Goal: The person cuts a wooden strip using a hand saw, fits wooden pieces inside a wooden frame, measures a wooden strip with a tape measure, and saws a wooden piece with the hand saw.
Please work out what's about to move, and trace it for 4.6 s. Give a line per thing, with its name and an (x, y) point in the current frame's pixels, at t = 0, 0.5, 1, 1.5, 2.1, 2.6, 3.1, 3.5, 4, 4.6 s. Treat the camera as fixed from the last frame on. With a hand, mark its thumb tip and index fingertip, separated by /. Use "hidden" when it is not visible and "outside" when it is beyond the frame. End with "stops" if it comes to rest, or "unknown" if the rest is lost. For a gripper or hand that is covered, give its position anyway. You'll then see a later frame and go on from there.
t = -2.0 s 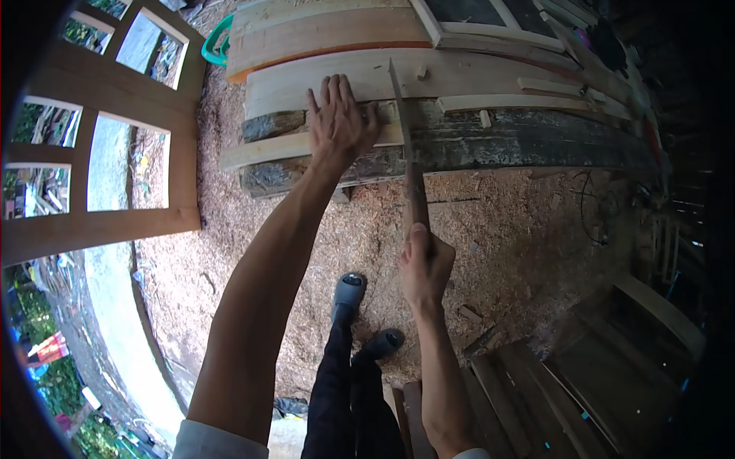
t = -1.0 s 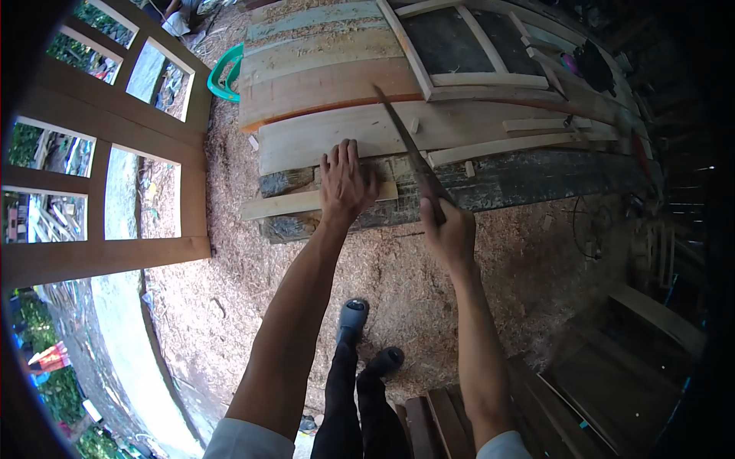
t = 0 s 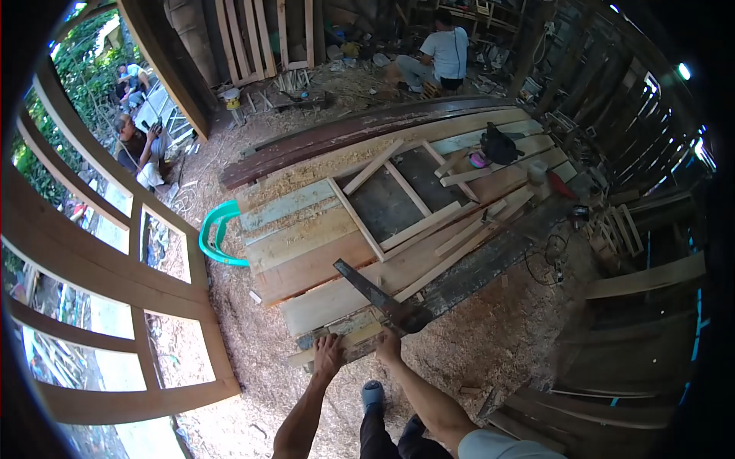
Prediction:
yellowish wooden strip: (335, 344) (392, 347) (475, 320) (493, 274) (458, 210) (425, 184) (417, 179) stops
left hand: (343, 352)/(341, 335) (390, 355)/(392, 335) (434, 339)/(426, 321) (461, 258)/(446, 255) (424, 192)/(419, 192) (359, 190)/(344, 171) (348, 176)/(343, 163) (396, 174)/(392, 167) (430, 206)/(423, 200) (442, 215)/(433, 209)
right hand: (379, 334)/(383, 325) (449, 325)/(447, 318) (519, 302)/(516, 299) (511, 280)/(501, 276) (459, 204)/(452, 204) (420, 186)/(421, 182) (416, 179)/(415, 176) (414, 179)/(413, 175) stops

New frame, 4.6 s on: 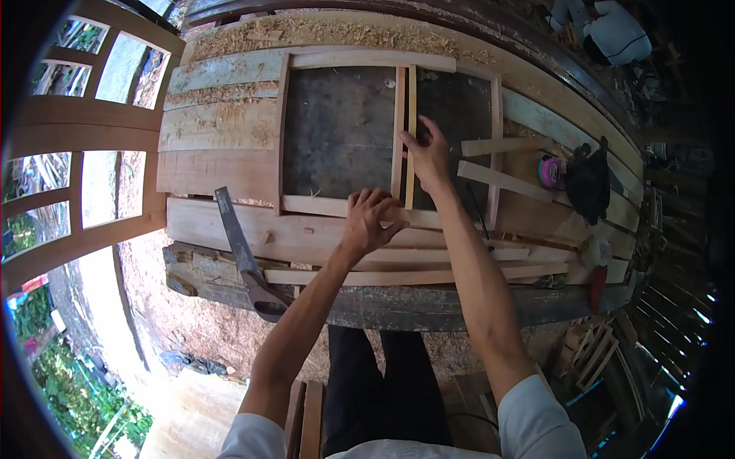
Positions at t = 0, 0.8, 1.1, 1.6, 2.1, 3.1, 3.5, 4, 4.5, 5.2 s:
left hand: (404, 225)/(398, 205) (411, 206)/(396, 194) (405, 206)/(392, 200) (331, 104)/(326, 75) (302, 67)/(310, 41) (303, 66)/(310, 42) (350, 152)/(355, 117) (357, 222)/(361, 195) (358, 229)/(361, 199) (336, 71)/(348, 44)
right hand: (400, 132)/(416, 117) (400, 133)/(416, 120) (399, 147)/(413, 126) (403, 152)/(420, 126) (402, 149)/(420, 127) (404, 152)/(419, 128) (402, 150)/(418, 126) (406, 150)/(419, 123) (404, 148)/(419, 123) (399, 148)/(417, 124)

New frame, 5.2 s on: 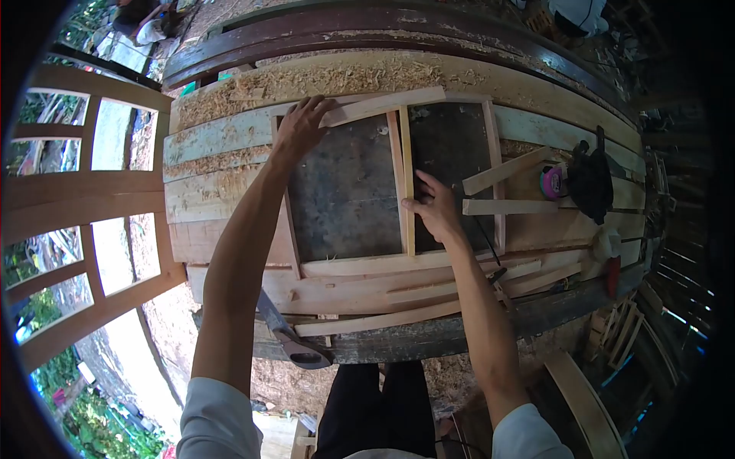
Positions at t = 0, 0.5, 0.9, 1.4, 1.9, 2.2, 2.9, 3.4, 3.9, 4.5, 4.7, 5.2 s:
left hand: (327, 128)/(333, 98) (342, 147)/(343, 123) (329, 239)/(331, 207) (370, 210)/(367, 195) (412, 223)/(401, 199) (411, 220)/(402, 200) (329, 289)/(328, 256) (327, 287)/(326, 261) (330, 288)/(326, 262) (320, 147)/(314, 114) (314, 142)/(315, 115) (302, 122)/(296, 95)
right hand: (403, 202)/(416, 171) (404, 202)/(418, 173) (402, 203)/(416, 172) (404, 200)/(415, 177) (406, 201)/(413, 180) (403, 198)/(411, 181) (427, 278)/(418, 252) (430, 269)/(414, 253) (428, 273)/(417, 256) (407, 121)/(414, 100) (407, 118)/(415, 88) (399, 120)/(416, 94)

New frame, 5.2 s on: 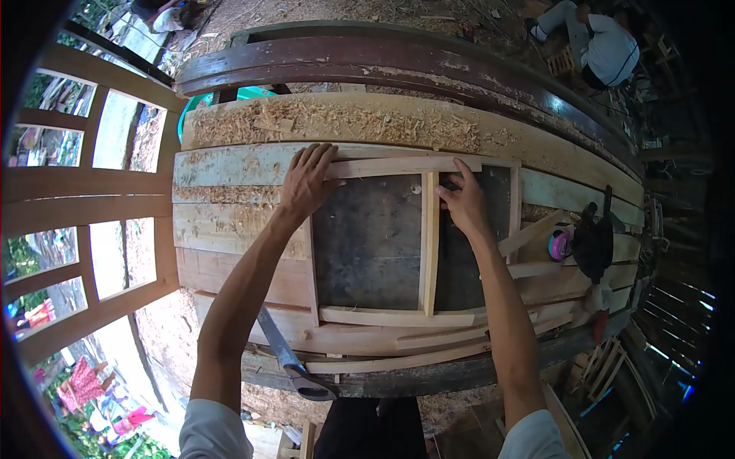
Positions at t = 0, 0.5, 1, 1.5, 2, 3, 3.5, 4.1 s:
left hand: (339, 175)/(337, 146) (339, 186)/(335, 157) (343, 321)/(353, 303) (340, 324)/(351, 311) (336, 333)/(347, 318) (330, 332)/(332, 316) (331, 335)/(332, 320) (386, 332)/(387, 313)
right hand: (438, 186)/(457, 159) (444, 209)/(464, 187) (449, 343)/(452, 319) (452, 331)/(446, 317) (451, 328)/(445, 315) (455, 324)/(449, 313) (450, 329)/(448, 317) (446, 294)/(449, 285)

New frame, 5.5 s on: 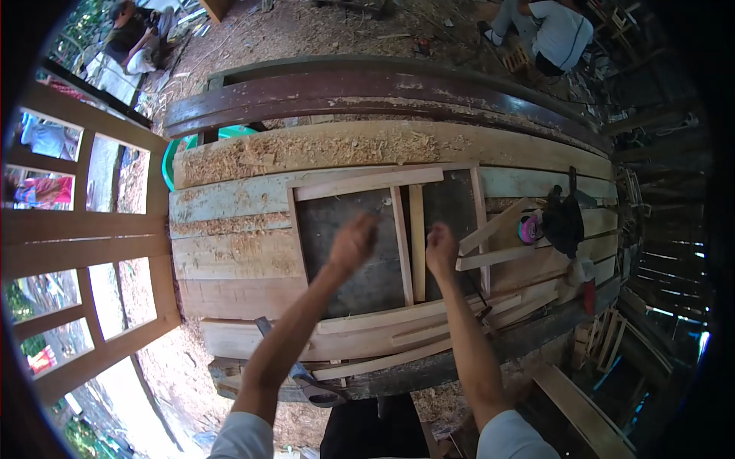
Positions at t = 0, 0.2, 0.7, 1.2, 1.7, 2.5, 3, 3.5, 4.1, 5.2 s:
yellowish wooden strip: (418, 242) (418, 242) (422, 242) (455, 363) (431, 424) (377, 416) (364, 400) (387, 373) stops
left hand: (374, 232)/(378, 219) (419, 238)/(421, 225) (411, 278)/(410, 266) (456, 360)/(450, 349) (430, 431)/(422, 412) (315, 417)/(295, 398) (364, 402)/(362, 391) (373, 408)/(368, 395) (484, 371)/(479, 365) (529, 229)/(513, 221)
right hand: (428, 233)/(436, 223) (419, 256)/(429, 244) (416, 257)/(434, 241) (465, 385)/(458, 369) (445, 448)/(440, 432) (416, 421)/(418, 410) (405, 410)/(405, 400) (428, 386)/(433, 375) (535, 363)/(531, 361) (529, 243)/(542, 222)

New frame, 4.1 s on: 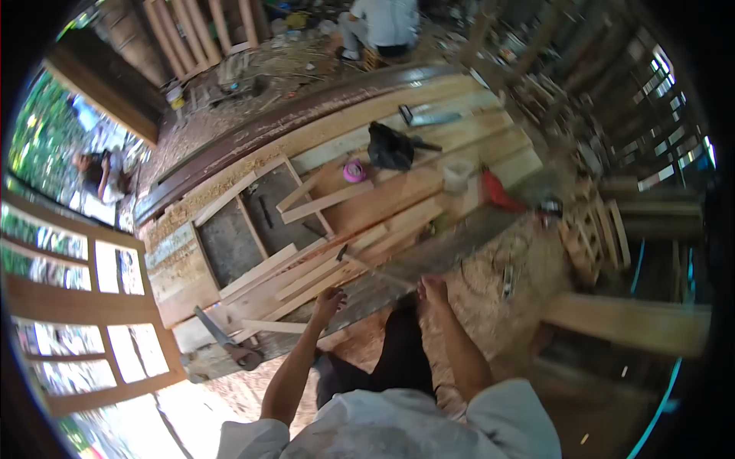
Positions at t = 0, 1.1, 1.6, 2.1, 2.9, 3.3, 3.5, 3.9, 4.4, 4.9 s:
pink and teal tape measure: (355, 172) (355, 173) (361, 209) (305, 323) (306, 392) (264, 330) (255, 285) (262, 268) (264, 274) (263, 277)
left hand: (342, 292)/(342, 290) (356, 171)/(344, 174) (352, 201)/(352, 202) (270, 293)/(268, 283) (289, 369)/(289, 363) (252, 303)/(254, 301) (237, 247)/(238, 248) (240, 217)/(241, 220) stops
right hand: (423, 275)/(421, 276) (356, 180)/(359, 159) (353, 222)/(353, 202) (292, 331)/(293, 302) (291, 378)/(293, 382) (247, 312)/(250, 319) (243, 268)/(245, 273) (250, 251)/(256, 258) (258, 260)/(266, 266) (260, 266)/(267, 274)

